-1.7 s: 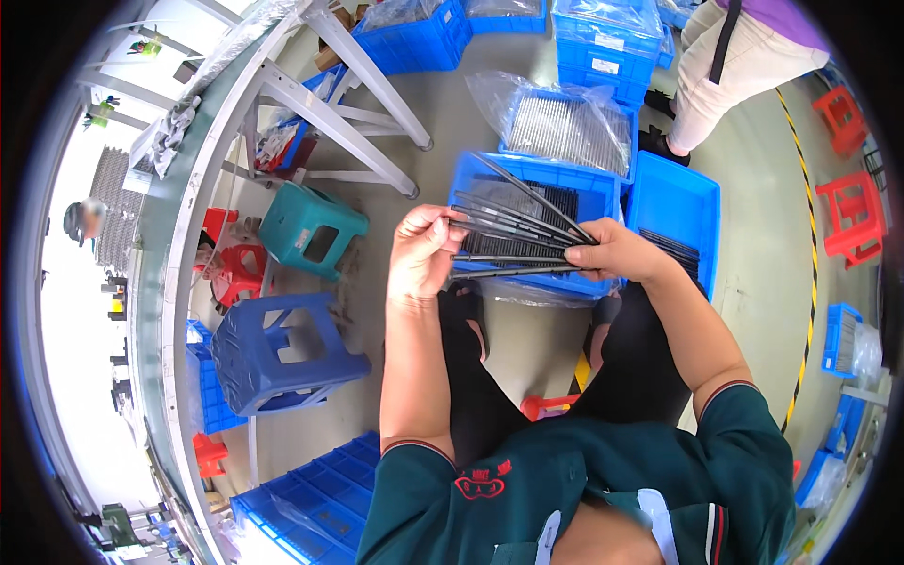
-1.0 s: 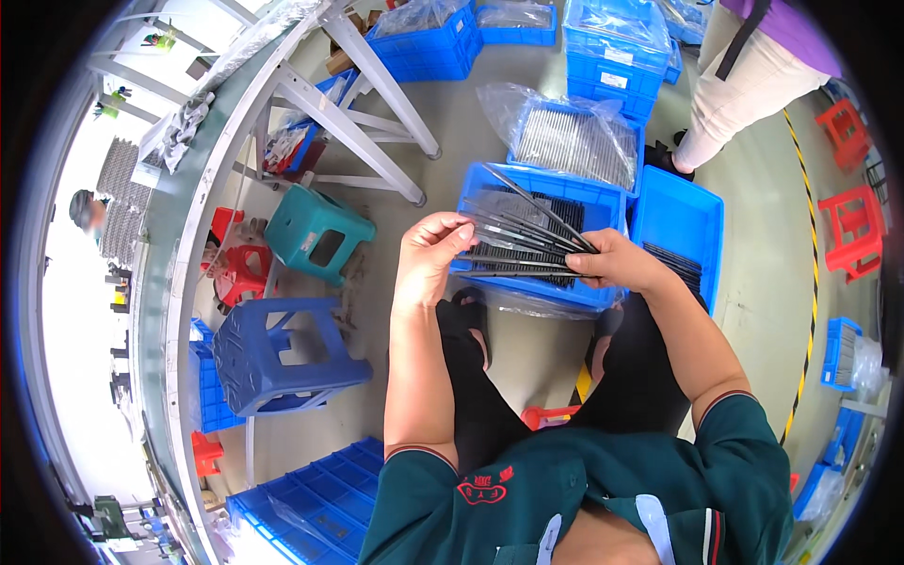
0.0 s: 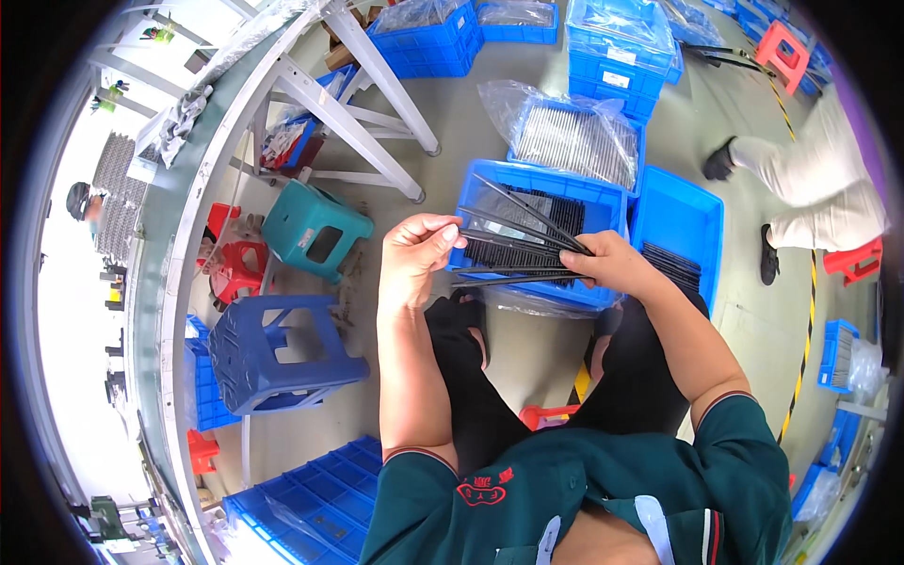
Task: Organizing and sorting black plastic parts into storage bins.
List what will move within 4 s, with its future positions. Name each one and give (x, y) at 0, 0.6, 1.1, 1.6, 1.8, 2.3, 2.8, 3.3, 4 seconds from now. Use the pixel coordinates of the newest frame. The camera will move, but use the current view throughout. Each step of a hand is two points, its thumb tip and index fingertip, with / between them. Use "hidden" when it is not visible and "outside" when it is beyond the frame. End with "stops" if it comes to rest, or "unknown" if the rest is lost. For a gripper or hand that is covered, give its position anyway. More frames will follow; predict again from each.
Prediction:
bunch of black plastic rods: (523, 246) (517, 254) (522, 254) (524, 252) (522, 253) (525, 251) (526, 257) (525, 265) (528, 270)
left hand: (456, 227)/(460, 222) (448, 220)/(451, 217) (455, 227)/(457, 221) (451, 222)/(460, 217) (451, 226)/(461, 222) (460, 227)/(464, 216) (469, 235)/(473, 224) (459, 220)/(463, 214) (480, 232)/(483, 226)

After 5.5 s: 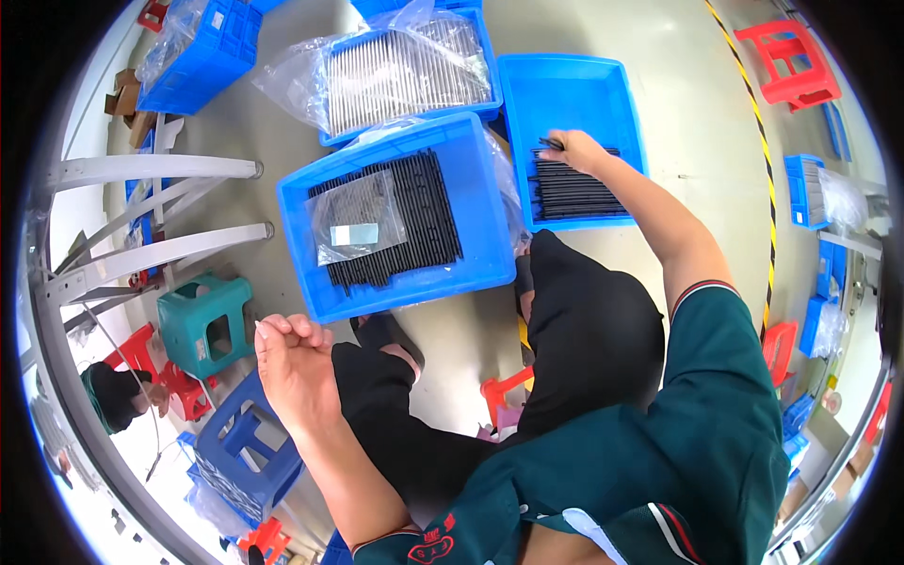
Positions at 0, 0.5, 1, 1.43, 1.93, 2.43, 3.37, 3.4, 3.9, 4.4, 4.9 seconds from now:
bunch of black plastic rods: (576, 148) (580, 167) hidden hidden hidden hidden hidden hidden hidden hidden hidden
bunch of black plastic rods: hidden hidden hidden hidden (459, 185) (463, 181) (479, 176) (476, 178) (342, 196) (324, 246) (313, 322)
left hand: (260, 325)/(285, 330) (275, 314)/(302, 319) (271, 332)/(296, 334) (264, 327)/(288, 330) (246, 361)/(269, 363) (239, 369)/(261, 371) (233, 326)/(254, 325) (232, 327)/(254, 326) (236, 316)/(257, 310) (218, 356)/(234, 351) (216, 375)/(232, 372)
right hand: (542, 155)/(556, 148) (562, 180)/(573, 165) (575, 170)/(580, 152) (448, 209)/(465, 205) (461, 205)/(477, 190) (464, 201)/(461, 200) (503, 160)/(505, 153) (503, 160)/(506, 153) (399, 228)/(418, 238) (384, 289)/(403, 287) (391, 317)/(417, 308)

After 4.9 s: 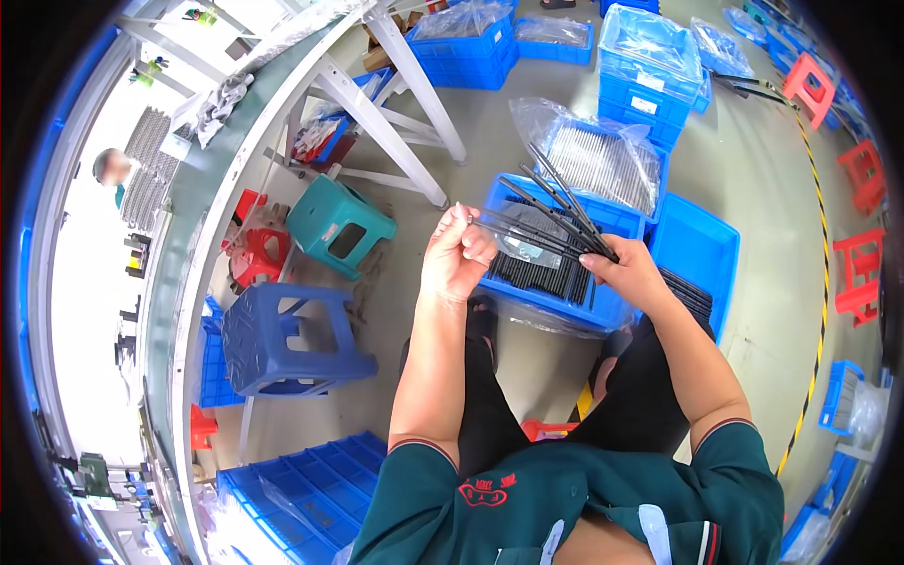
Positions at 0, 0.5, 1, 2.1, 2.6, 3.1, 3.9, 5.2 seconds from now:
bunch of black plastic rods: (551, 226) (552, 224) (559, 228) (552, 233) (549, 241) (542, 262) stops
left hand: (453, 206)/(470, 213) (471, 210)/(483, 221) (488, 238)/(494, 230) (484, 232)/(485, 224) (465, 222)/(464, 213) (472, 229)/(469, 224) (465, 230)/(475, 234) (476, 238)/(480, 230)
right hand: (584, 258)/(595, 267) (586, 254)/(596, 256) (583, 260)/(590, 266) (585, 259)/(602, 260) (585, 262)/(594, 276) (580, 283)/(590, 294) stops

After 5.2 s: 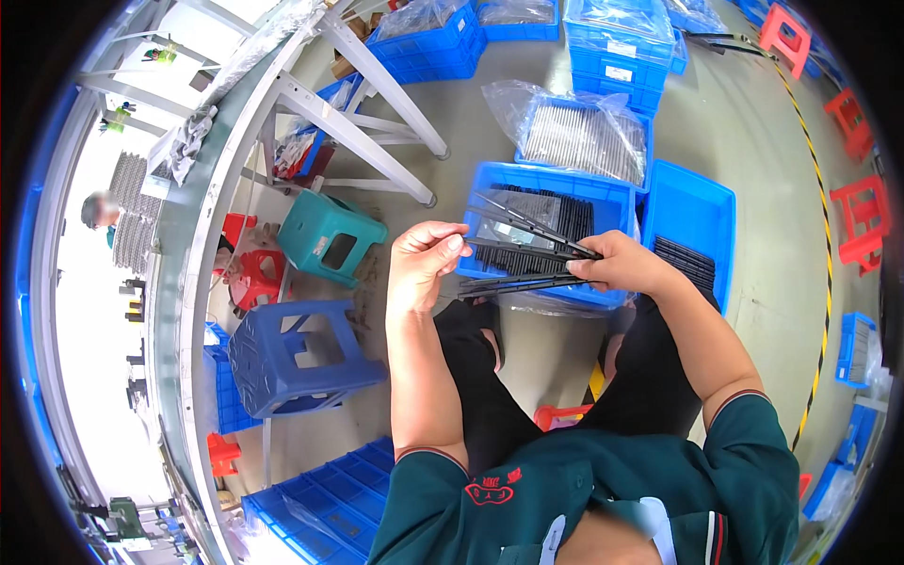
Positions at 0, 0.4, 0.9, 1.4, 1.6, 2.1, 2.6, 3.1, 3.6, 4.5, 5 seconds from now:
bunch of black plastic rods: (528, 251) (531, 252) (528, 284) (530, 292) (530, 294) (532, 293) (530, 285) (529, 277) (527, 276) (541, 255) (575, 236)
left hand: (458, 237)/(462, 227) (479, 243)/(481, 234) (448, 231)/(455, 226) (456, 244)/(460, 234) (454, 247)/(458, 237) (446, 241)/(463, 241) (468, 243)/(473, 230) (452, 238)/(459, 227) (456, 246)/(459, 231) (436, 215)/(454, 217) (496, 177)/(511, 187)
right hand: (571, 267)/(586, 277) (571, 266)/(586, 275) (571, 293)/(582, 301) (575, 300)/(582, 307) (576, 303)/(582, 309) (580, 301)/(588, 308) (577, 295)/(588, 301) (571, 289)/(590, 296) (570, 287)/(592, 294) (567, 277)/(573, 254) (549, 254)/(562, 244)

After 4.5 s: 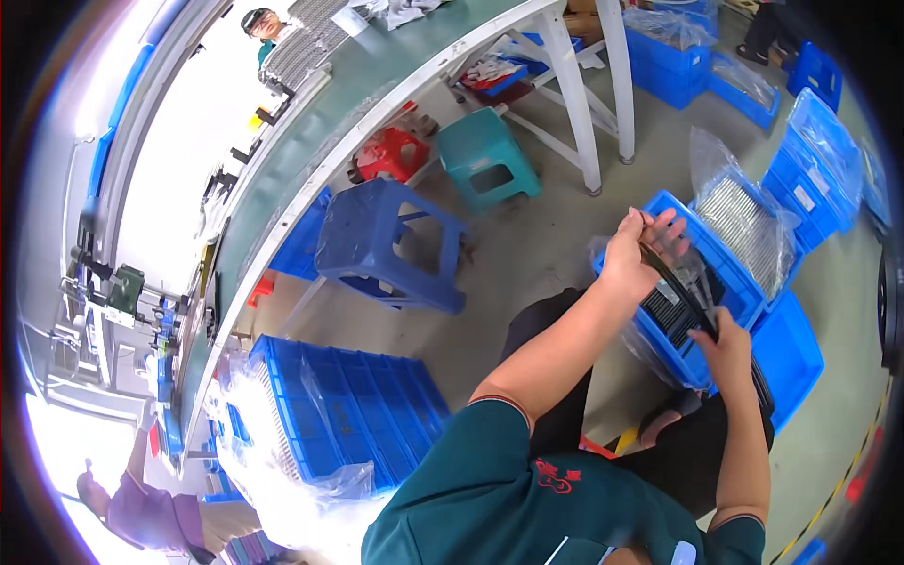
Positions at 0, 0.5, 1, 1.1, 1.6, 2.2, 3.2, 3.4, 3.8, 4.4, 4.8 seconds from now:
bunch of black plastic rods: (692, 304) (723, 308) (767, 372) (762, 381) (749, 398) hidden hidden hidden hidden hidden hidden
bunch of black plastic rods: hidden hidden hidden hidden hidden hidden (711, 316) (716, 324) (735, 319) (732, 319) (735, 275)
left hand: (633, 210)/(648, 222) (701, 217)/(706, 234) (674, 229)/(674, 248) (674, 233)/(673, 252) (684, 240)/(682, 260) (678, 241)/(680, 260) (642, 227)/(651, 248) (649, 224)/(657, 245) (662, 215)/(668, 237) (664, 207)/(669, 225) (660, 205)/(664, 222)
right hand: (696, 335)/(711, 321) (697, 307)/(705, 306) (753, 357)/(760, 366) (747, 367)/(754, 374) (736, 391)/(748, 390) (758, 368)/(767, 361) (702, 335)/(711, 336) (710, 331)/(707, 336) (737, 330)/(740, 325) (747, 332)/(748, 331) (742, 302)/(745, 328)

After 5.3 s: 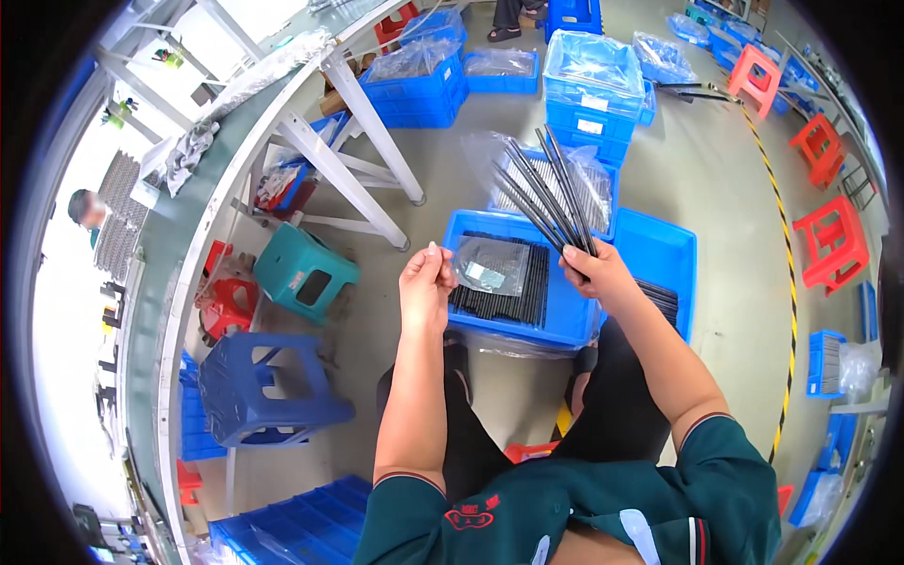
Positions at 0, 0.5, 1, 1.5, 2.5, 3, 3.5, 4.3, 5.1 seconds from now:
bunch of black plastic rods: (552, 205) (521, 248) (519, 253) (522, 254) (511, 274) (510, 277) (510, 277) (517, 273) (511, 278)
left hand: (434, 245)/(447, 256) (422, 247)/(436, 250) (426, 253)/(440, 258) (443, 255)/(456, 256) (431, 263)/(439, 262) (436, 276)/(438, 272) (449, 278)/(446, 270) (421, 265)/(426, 264) (454, 274)/(455, 277)
right hand: (568, 249)/(569, 262) (554, 274)/(565, 277) (555, 280)/(562, 276) (554, 279)/(563, 278) (548, 294)/(556, 299) (549, 300)/(557, 306) (548, 298)/(558, 308) (554, 293)/(564, 303) (546, 294)/(566, 294)

